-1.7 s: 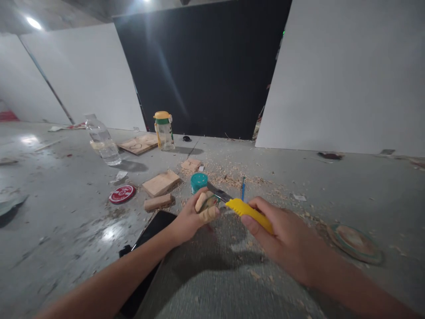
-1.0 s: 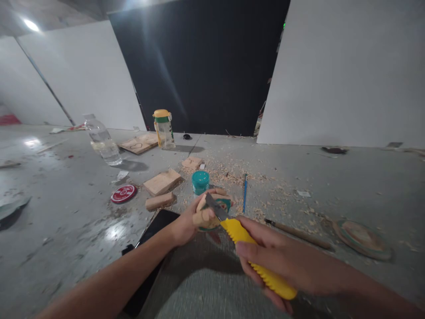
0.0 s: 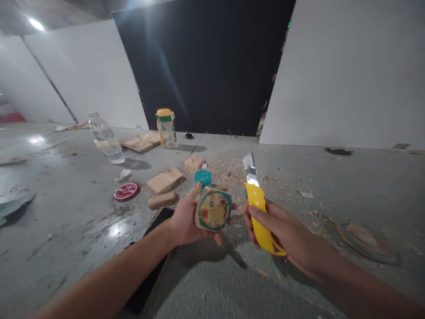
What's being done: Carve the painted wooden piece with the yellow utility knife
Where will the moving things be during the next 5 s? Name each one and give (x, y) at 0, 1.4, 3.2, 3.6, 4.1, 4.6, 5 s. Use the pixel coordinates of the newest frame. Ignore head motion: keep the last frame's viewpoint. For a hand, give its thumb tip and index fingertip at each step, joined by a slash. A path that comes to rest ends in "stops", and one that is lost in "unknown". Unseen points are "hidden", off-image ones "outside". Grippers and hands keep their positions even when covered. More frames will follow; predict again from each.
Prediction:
painted round wooden piece: (213, 210) (215, 215) (217, 220) (214, 214) (217, 221) (215, 209) (216, 214)
yellow utility knife: (257, 206) (253, 218) (270, 242) (275, 238) (270, 239) (274, 241) (277, 238)
left hand: (200, 181)/(229, 189) (216, 219)/(228, 234) (225, 241)/(229, 220) (228, 239)/(224, 220) (229, 245)/(236, 218) (230, 237)/(231, 217) (228, 236)/(232, 211)
right hand: (246, 201)/(245, 219) (242, 215)/(237, 191) (253, 235)/(234, 208) (255, 226)/(239, 200) (254, 233)/(237, 206) (255, 233)/(238, 206) (258, 234)/(241, 206)

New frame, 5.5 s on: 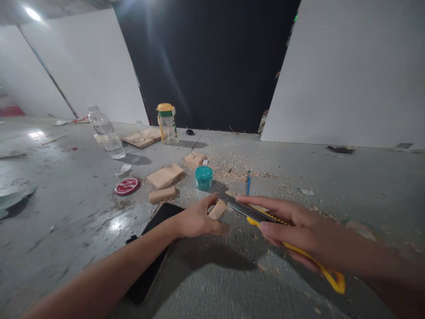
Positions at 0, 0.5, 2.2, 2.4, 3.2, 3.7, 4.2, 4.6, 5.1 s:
painted round wooden piece: (218, 209) (217, 199) (215, 198) (214, 205) (216, 212) (215, 202) (221, 199) stops
yellow utility knife: (276, 230) (287, 239) (284, 257) (267, 232) (259, 207) (256, 216) (251, 224) stops
left hand: (228, 232)/(231, 210) (227, 222)/(229, 199) (226, 222)/(226, 195) (226, 222)/(229, 201) (209, 214)/(233, 226) (224, 220)/(228, 219) (230, 223)/(228, 189) (227, 221)/(226, 188) (225, 222)/(227, 187)
right hand: (258, 221)/(243, 198) (264, 238)/(243, 208) (261, 260)/(234, 224) (256, 221)/(238, 207) (248, 209)/(260, 225) (245, 217)/(249, 229) (243, 229)/(251, 232) stops

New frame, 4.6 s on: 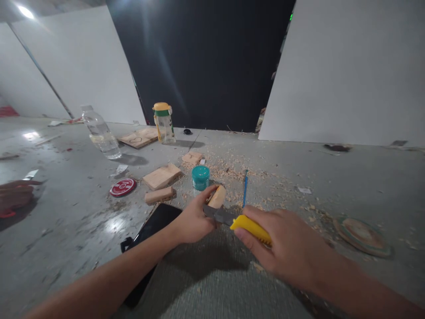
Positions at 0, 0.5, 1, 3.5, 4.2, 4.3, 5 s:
painted round wooden piece: (216, 199) (216, 199) (219, 200) (220, 205) (214, 208) (212, 207) (215, 203)
yellow utility knife: (246, 226) (245, 226) (247, 219) (277, 256) (231, 203) (228, 203) (245, 222)
left hand: (223, 222)/(222, 188) (221, 223)/(223, 186) (235, 223)/(233, 192) (215, 209)/(216, 192) (217, 191)/(218, 186) (227, 204)/(222, 187) (221, 210)/(228, 197)
right hand: (238, 231)/(246, 234) (238, 230)/(244, 233) (238, 225)/(245, 227) (275, 273)/(267, 244) (217, 209)/(217, 198) (216, 215)/(217, 204) (241, 227)/(231, 216)

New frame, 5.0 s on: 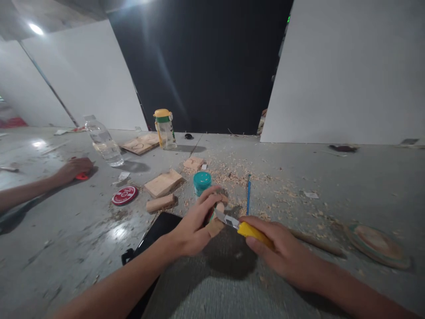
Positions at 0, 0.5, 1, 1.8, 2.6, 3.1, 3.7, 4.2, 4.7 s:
painted round wooden piece: (218, 212) (226, 279) (231, 231) (214, 208) (214, 208) (212, 206) (211, 205) (211, 205) (212, 213)
yellow utility knife: (250, 231) (263, 216) (255, 213) (250, 227) (252, 226) (252, 220) (248, 225) (248, 226) (249, 233)
left hand: (224, 219)/(232, 205) (240, 241)/(228, 203) (225, 255)/(236, 213) (234, 222)/(227, 198) (233, 214)/(223, 200) (235, 223)/(224, 190) (234, 218)/(222, 195) (229, 213)/(221, 195) (235, 238)/(229, 197)
right hand: (245, 237)/(235, 225) (256, 212)/(252, 221) (250, 216)/(250, 224) (245, 235)/(241, 234) (246, 229)/(246, 230) (248, 230)/(242, 224) (246, 233)/(238, 223) (247, 231)/(242, 220) (247, 240)/(241, 234)

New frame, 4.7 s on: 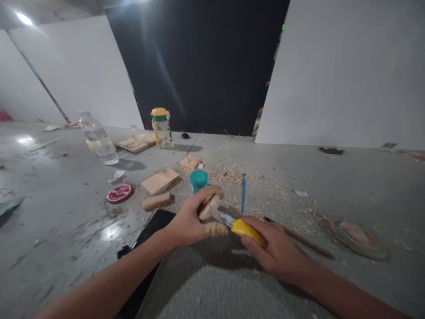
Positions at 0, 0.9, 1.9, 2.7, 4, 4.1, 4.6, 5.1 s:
yellow utility knife: (243, 229) (243, 228) (243, 225) (244, 224) (245, 217) (245, 224) (244, 229) (242, 230)
left hand: (230, 233)/(224, 195) (226, 227)/(223, 195) (228, 219)/(225, 201) (232, 221)/(227, 202) (225, 211)/(221, 196) (227, 219)/(224, 199) (231, 228)/(229, 202) (227, 230)/(227, 200)
right hand: (241, 236)/(235, 230) (240, 235)/(235, 227) (240, 232)/(234, 221) (243, 231)/(236, 218) (242, 226)/(238, 216) (241, 230)/(237, 220) (241, 236)/(234, 225) (240, 238)/(233, 227)

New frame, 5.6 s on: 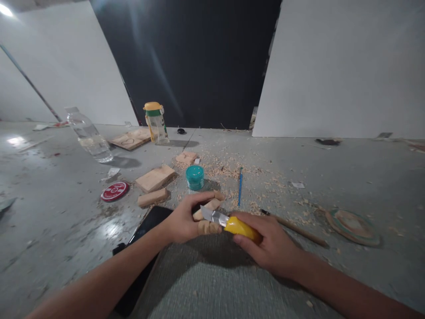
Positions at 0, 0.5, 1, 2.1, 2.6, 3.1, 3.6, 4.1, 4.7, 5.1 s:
painted round wooden piece: (205, 210) (205, 198) (207, 202) (211, 199) (207, 200) (208, 197) (207, 200) (212, 212) (215, 211) (215, 220)
yellow utility knife: (237, 227) (240, 220) (239, 215) (239, 219) (238, 218) (240, 219) (243, 236) (241, 232) stops
left hand: (224, 232)/(225, 199) (218, 207)/(219, 190) (219, 210)/(223, 204) (226, 216)/(213, 203) (214, 206)/(201, 200) (216, 204)/(204, 197) (220, 212)/(207, 201) (217, 203)/(206, 206) (202, 218)/(218, 208) (194, 223)/(215, 221)
right hand: (233, 235)/(228, 227) (236, 227)/(230, 214) (236, 223)/(230, 209) (235, 225)/(228, 217) (235, 225)/(230, 215) (234, 227)/(239, 231) (235, 227)/(234, 246) (232, 221)/(235, 241) (236, 221)/(239, 245) (235, 223)/(237, 248)

